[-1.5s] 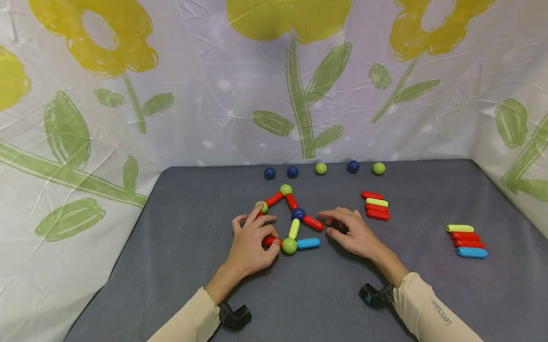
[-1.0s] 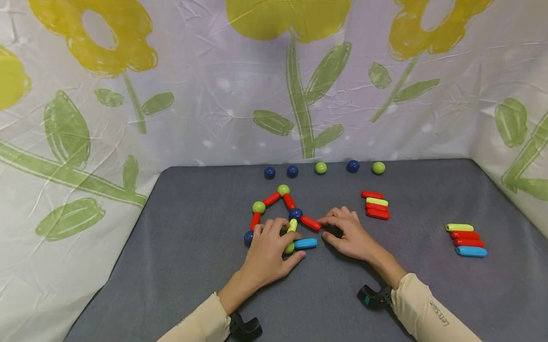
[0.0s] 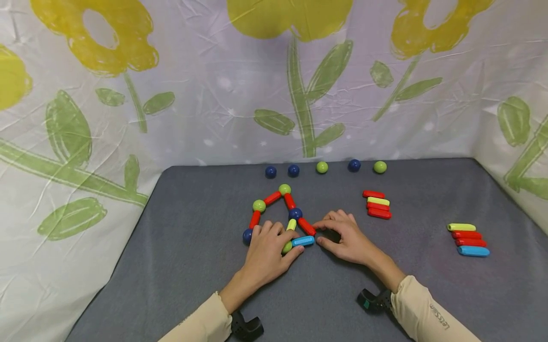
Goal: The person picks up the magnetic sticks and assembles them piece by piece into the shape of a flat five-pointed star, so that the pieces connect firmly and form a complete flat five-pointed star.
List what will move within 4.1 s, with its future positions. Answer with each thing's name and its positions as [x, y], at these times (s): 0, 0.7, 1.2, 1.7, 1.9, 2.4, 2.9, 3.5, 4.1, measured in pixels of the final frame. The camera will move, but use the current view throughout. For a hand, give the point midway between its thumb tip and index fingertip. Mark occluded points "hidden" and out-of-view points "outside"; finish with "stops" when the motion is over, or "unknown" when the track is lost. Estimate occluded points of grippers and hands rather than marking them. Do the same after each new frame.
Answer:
green magnetic ball: [380, 167] [380, 167] [380, 167] [380, 167] [380, 167] [380, 174] [379, 178] [355, 189] [324, 225]
right hand: [307, 234] [324, 211] [383, 186] [380, 170] [374, 165] [369, 172] [367, 176] [345, 188] [315, 224]

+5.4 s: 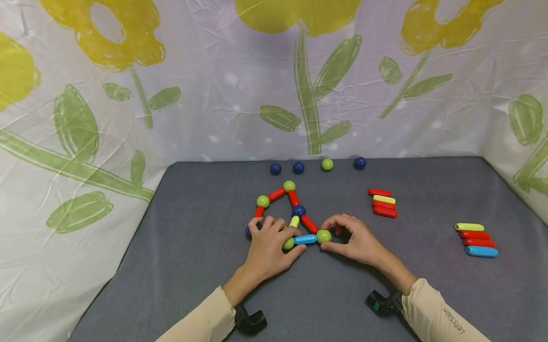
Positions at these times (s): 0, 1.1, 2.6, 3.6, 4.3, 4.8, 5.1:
magnetic stick and ball structure: [282, 218] [293, 223] [287, 218] stops
red magnetic stick: [309, 224] [317, 235] stops
green magnetic ball: [324, 237] [327, 250] [314, 256] stops
left hand: [296, 240] [295, 242] [283, 224] stops
right hand: [315, 237] [313, 233] [307, 247] [309, 243] [331, 214] [365, 204] [374, 205]

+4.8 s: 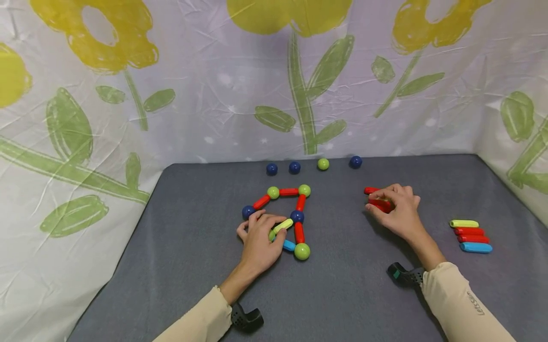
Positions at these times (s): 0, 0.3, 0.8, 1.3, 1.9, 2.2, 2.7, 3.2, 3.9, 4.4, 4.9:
magnetic stick and ball structure: [283, 219] [283, 219] [283, 219] [286, 220] [290, 223] [291, 223] [294, 225] [295, 225] stops
red magnetic stick: [299, 233] [299, 233] [299, 233] [299, 233] [299, 233] [299, 233] [299, 233] [299, 233] [299, 233] [299, 233] [313, 246]
green magnetic ball: [301, 252] [301, 252] [301, 252] [301, 252] [301, 252] [301, 252] [301, 252] [301, 252] [301, 252] [301, 252] [311, 267]
red magnetic stick: [382, 209] [380, 210] [379, 209] [361, 211] [340, 222] [330, 227] stops
red magnetic stick: [379, 203] [379, 203] [379, 203] [379, 203] [379, 203] [379, 203] [379, 203] [379, 203] [377, 204] [367, 205] [354, 212]
left hand: [280, 223] [279, 223] [278, 223] [283, 225] [286, 227] [286, 226] [288, 228] stops
right hand: [361, 203] [370, 203] [368, 207] [350, 211] [329, 222] [321, 227] [316, 227] [329, 212] [362, 200] [353, 203] [343, 212]

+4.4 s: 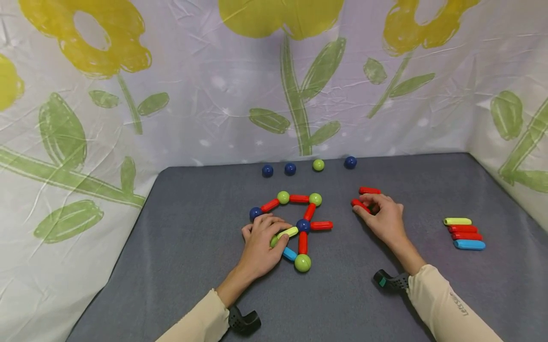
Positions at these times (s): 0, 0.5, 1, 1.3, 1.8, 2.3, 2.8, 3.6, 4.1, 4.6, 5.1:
magnetic stick and ball structure: [291, 226] [294, 228] [298, 231] [296, 230] [292, 230] [292, 230] [292, 229] [284, 229] [284, 229] [280, 232] [278, 232]
red magnetic stick: [303, 243] [305, 246] [308, 251] [304, 251] [298, 249] [297, 248] [297, 248] [290, 247] [292, 249] [286, 253] [280, 254]
green magnetic ball: [302, 263] [303, 267] [304, 272] [300, 271] [295, 270] [294, 269] [294, 269] [286, 268] [289, 268] [280, 272] [275, 270]
red magnetic stick: [322, 226] [324, 229] [329, 235] [326, 235] [320, 233] [319, 232] [319, 232] [310, 230] [311, 229] [306, 233] [303, 233]
red magnetic stick: [361, 205] [348, 212] [340, 216] [336, 216] [328, 217] [325, 219] [326, 219] [317, 217] [316, 216] [312, 220] [310, 220]
left hand: [284, 230] [287, 232] [290, 236] [286, 236] [280, 235] [280, 235] [280, 235] [272, 234] [287, 229] stops
right hand: [349, 203] [338, 213] [329, 216] [326, 215] [320, 221] [317, 223] [316, 226] [325, 213] [321, 221] [341, 197] [352, 167]

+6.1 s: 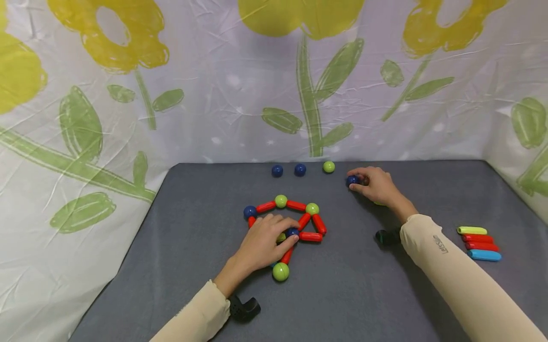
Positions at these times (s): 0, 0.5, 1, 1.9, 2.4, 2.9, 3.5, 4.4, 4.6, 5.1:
magnetic stick and ball structure: [285, 232] [289, 231] [290, 230] [290, 231] [291, 231] [292, 230] [299, 226] [301, 221] [304, 224] [306, 222]
red magnetic stick: [287, 255] [287, 255] [287, 255] [287, 255] [287, 255] [287, 255] [301, 244] [287, 235] [288, 238] [291, 233]
green magnetic ball: [281, 272] [281, 272] [281, 272] [281, 272] [281, 272] [281, 272] [300, 264] [271, 246] [272, 248] [274, 238]
red magnetic stick: [311, 237] [311, 237] [311, 237] [311, 237] [311, 237] [311, 237] [322, 227] [315, 238] stops
red magnetic stick: [319, 224] [319, 224] [319, 224] [319, 224] [319, 224] [319, 224] [328, 213] [333, 234] [335, 240] [337, 238]
dark blue magnetic ball: [353, 181] [346, 194] [344, 209] [340, 233] [336, 235] [335, 234] [340, 226] [330, 252] stops
left hand: [293, 232] [304, 233] [305, 234] [306, 234] [306, 235] [304, 225] [289, 224] [273, 207] [279, 209] [279, 215]
right hand: [340, 180] [334, 193] [332, 209] [330, 234] [325, 237] [325, 235] [329, 226] [330, 222] stops

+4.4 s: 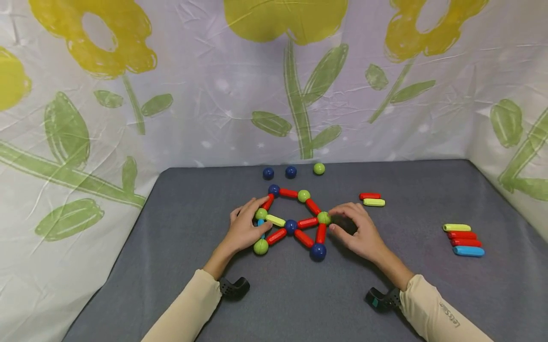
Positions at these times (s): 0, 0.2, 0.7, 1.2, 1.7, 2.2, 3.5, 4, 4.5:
red magnetic stick: [277, 237] [277, 240] [280, 234] [274, 218] [270, 215] stops
green magnetic ball: [260, 247] [261, 249] [263, 240] [258, 217] [256, 215] [257, 215] [253, 210] stops
red magnetic stick: [304, 238] [305, 243] [306, 241] [292, 234] [284, 234] stops
red magnetic stick: [321, 234] [323, 240] [325, 238] [309, 242] [299, 244] stops
dark blue magnetic ball: [318, 252] [318, 258] [318, 255] [293, 252] [281, 252] stops
yellow-green magnetic stick: [374, 202] [374, 202] [374, 202] [374, 202] [374, 202] [374, 202] [347, 215] [334, 229] [331, 236]
right hand: [320, 223] [318, 222] [320, 221] [318, 228] [326, 219] [359, 201] [336, 214] [322, 230] [318, 237]

